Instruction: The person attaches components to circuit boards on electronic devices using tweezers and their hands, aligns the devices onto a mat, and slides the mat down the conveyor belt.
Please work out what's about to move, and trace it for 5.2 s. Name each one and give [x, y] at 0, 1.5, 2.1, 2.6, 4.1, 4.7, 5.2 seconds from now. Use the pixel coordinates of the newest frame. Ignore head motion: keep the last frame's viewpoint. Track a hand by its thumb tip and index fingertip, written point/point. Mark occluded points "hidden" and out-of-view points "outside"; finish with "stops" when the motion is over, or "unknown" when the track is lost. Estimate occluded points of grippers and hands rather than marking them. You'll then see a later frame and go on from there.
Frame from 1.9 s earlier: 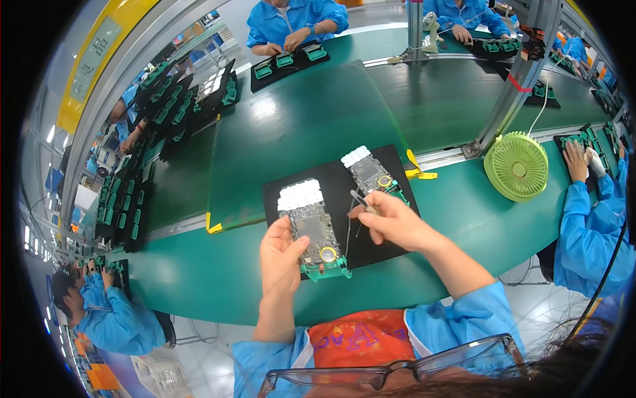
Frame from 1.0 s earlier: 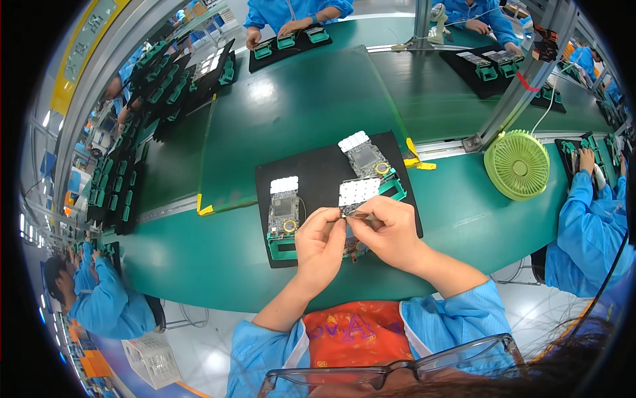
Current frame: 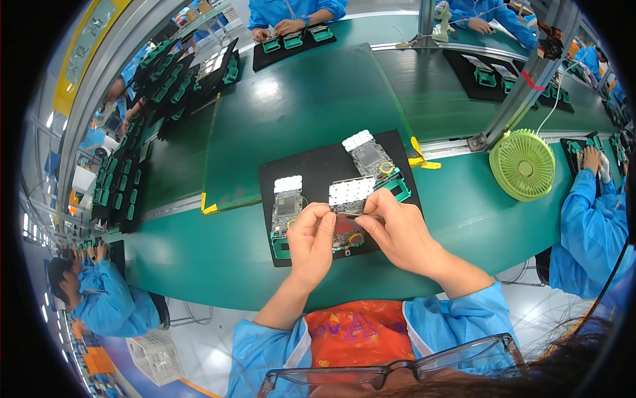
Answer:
metal tweezers: [360, 215] [394, 162] [386, 173] [417, 162] [372, 212] [379, 202] hidden
circuit board device with green housing: [350, 214] [324, 187] stops
circuit board device with green housing: [374, 163] [365, 170] [362, 223] [361, 211] [372, 212] [369, 209] [376, 210]
left hand: [332, 215]/[335, 218] [347, 185]/[332, 164] [353, 235]/[355, 221] [355, 211]/[355, 201] [354, 208]/[356, 220] stops
right hand: [360, 220]/[374, 209] [381, 184]/[382, 156] [380, 184]/[383, 184] [394, 174]/[394, 175] [374, 212]/[375, 208] [383, 205]/[396, 202] [383, 211]/[395, 209]

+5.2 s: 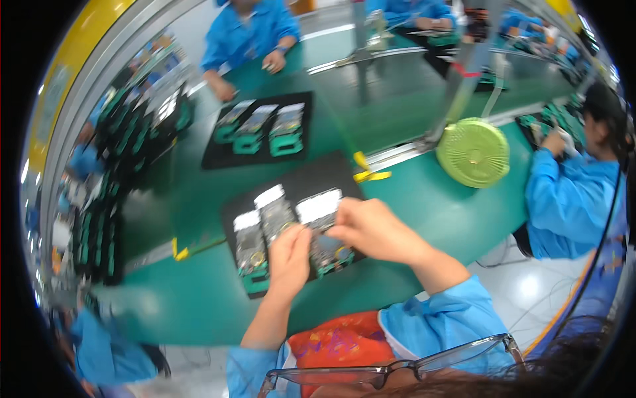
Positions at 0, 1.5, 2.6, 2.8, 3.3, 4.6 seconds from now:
metal tweezers: hidden [353, 190] [401, 140] [411, 127] [388, 132] [336, 252]
black foam mat: [296, 221] [292, 230] [289, 141] [340, 90] [370, 95] [370, 95]
circuit board device with green housing: [326, 231] [375, 100] stops
black foam mat: [260, 130] [260, 130] [260, 130] [260, 130] [260, 130] [302, 209]
left hand: [307, 232]/[311, 244] [232, 275]/[232, 267] [203, 245]/[216, 225] [228, 250]/[239, 236] [259, 254]/[262, 243] [227, 255]/[219, 243]
right hand: [331, 231]/[344, 226] [353, 197]/[369, 198] [385, 160]/[382, 130] [394, 124]/[401, 110] [368, 145]/[376, 131] [345, 246]/[341, 238]

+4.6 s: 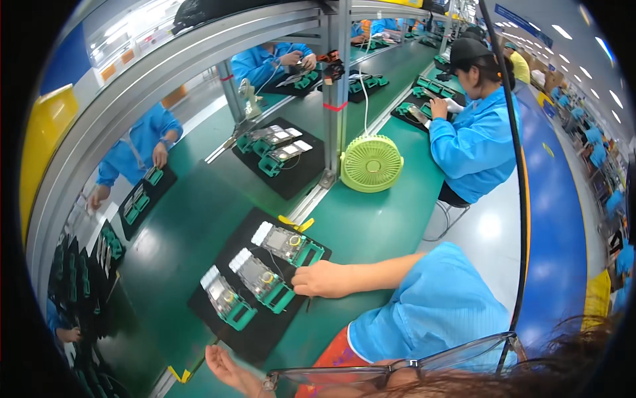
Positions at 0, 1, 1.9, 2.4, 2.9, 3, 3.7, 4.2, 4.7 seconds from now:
metal tweezers: [308, 301] hidden hidden [252, 270] [251, 289] [250, 297] [251, 305] [243, 304] [250, 306]
circuit board device with green housing: [227, 298] [245, 316] [244, 303] [247, 300] [246, 306] stops
left hand: [223, 354]/[210, 347] [239, 329]/[227, 314] [236, 314]/[237, 305] [239, 315]/[237, 310] [238, 321]/[234, 315] [240, 321]/[237, 314] [242, 321]/[239, 315] stops
right hand: [312, 293]/[305, 289] [268, 310]/[264, 305] [245, 252]/[246, 253] [256, 288]/[257, 287] [249, 306]/[249, 302] [248, 309]/[248, 305] [250, 310]/[248, 307] [247, 308]/[243, 299] [255, 304]/[258, 295]

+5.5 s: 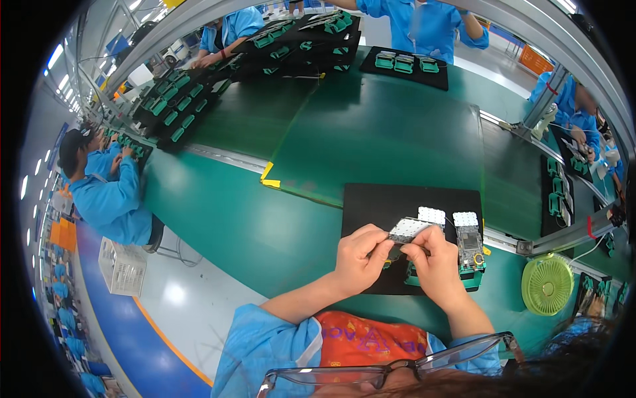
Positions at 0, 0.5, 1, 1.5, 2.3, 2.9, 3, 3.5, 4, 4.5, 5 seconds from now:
metal tweezers: [471, 232] [500, 227] [498, 235] [498, 235] [396, 272] [384, 260] [406, 247] [402, 257] [383, 258] [380, 262] [384, 264]
black foam mat: [412, 239] [412, 239] [414, 240] [409, 244] [357, 233] stops
circuit board device with green housing: [401, 239] [313, 220] stops
circuit board device with green housing: [427, 244] [427, 244] [427, 244] [427, 244] [361, 243] [351, 250] [353, 251] [371, 253] [378, 255] stops
left hand: [390, 241]/[386, 241] [359, 230]/[351, 209] [305, 127]/[286, 108] [328, 174]/[318, 160] [357, 240]/[346, 205] [338, 253]/[341, 233] [340, 252]/[344, 236] [354, 252]/[360, 246] [359, 258]/[365, 253] stops
right hand: [404, 246]/[418, 243] [493, 233]/[494, 237] [498, 236]/[491, 244] [490, 240]/[488, 246] [395, 280]/[391, 278] [375, 276]/[378, 277] [388, 257]/[391, 258] [384, 257]/[386, 258] [374, 258]/[378, 258] [377, 262]/[383, 258] [382, 267]/[396, 264]

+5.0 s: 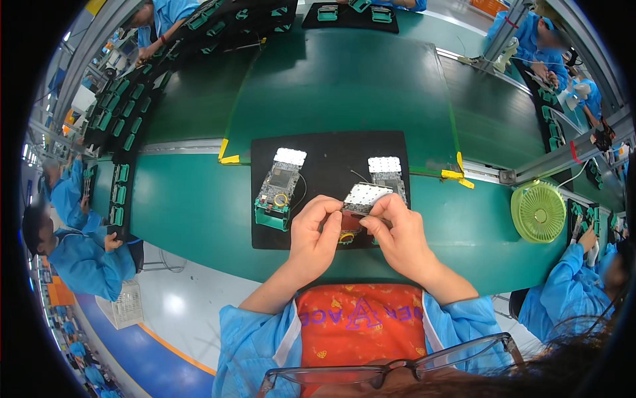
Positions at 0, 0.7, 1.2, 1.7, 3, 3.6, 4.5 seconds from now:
metal tweezers: [366, 216] [382, 210] [405, 195] [437, 178] [393, 214] [399, 212] [412, 213]
circuit board device with green housing: [359, 210] [355, 206] [325, 183] stops
circuit board device with green housing: [388, 183] [388, 183] [389, 199] [392, 202] [409, 211] [412, 209] [516, 152]
left hand: [339, 214]/[340, 211] [340, 203]/[335, 204] [371, 203]/[356, 171] [371, 205]/[376, 191] [377, 208]/[379, 213] [376, 205]/[379, 212] [323, 189]/[306, 163]
right hand: [364, 220]/[378, 214] [376, 215]/[387, 207] [405, 205]/[403, 207] [425, 184]/[424, 183] [388, 217]/[392, 214] [399, 217]/[411, 212] [403, 221]/[413, 217]

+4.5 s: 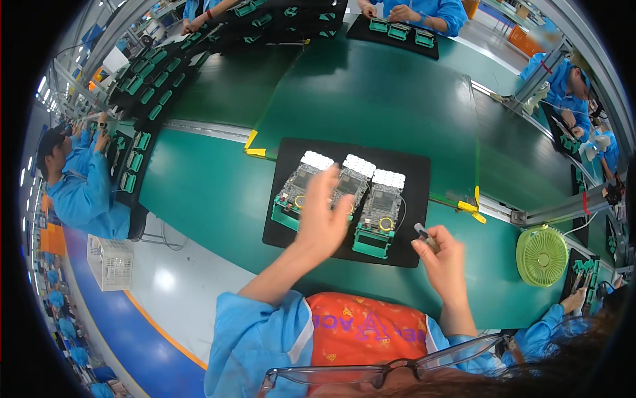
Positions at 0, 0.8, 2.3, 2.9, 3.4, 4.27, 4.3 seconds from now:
metal tweezers: [425, 236] [385, 276] hidden [395, 197] [375, 132] [394, 213] [396, 221]
black foam mat: [348, 203] [403, 205] [519, 159] stops
black foam mat: [394, 37] [394, 37] [394, 37] [394, 37] [397, 90] [388, 143] [387, 148]
left hand: [346, 198]/[335, 169] [330, 232]/[333, 210] [382, 240]/[388, 233] [334, 276]/[338, 269] [310, 282]/[309, 284] [339, 199]/[346, 190] [336, 191]/[342, 181]
right hand: [416, 242]/[425, 241] [372, 289]/[362, 282] [409, 217]/[405, 209] [401, 200]/[397, 193] [375, 153]/[378, 133] [403, 211]/[399, 186] [407, 217]/[402, 194]

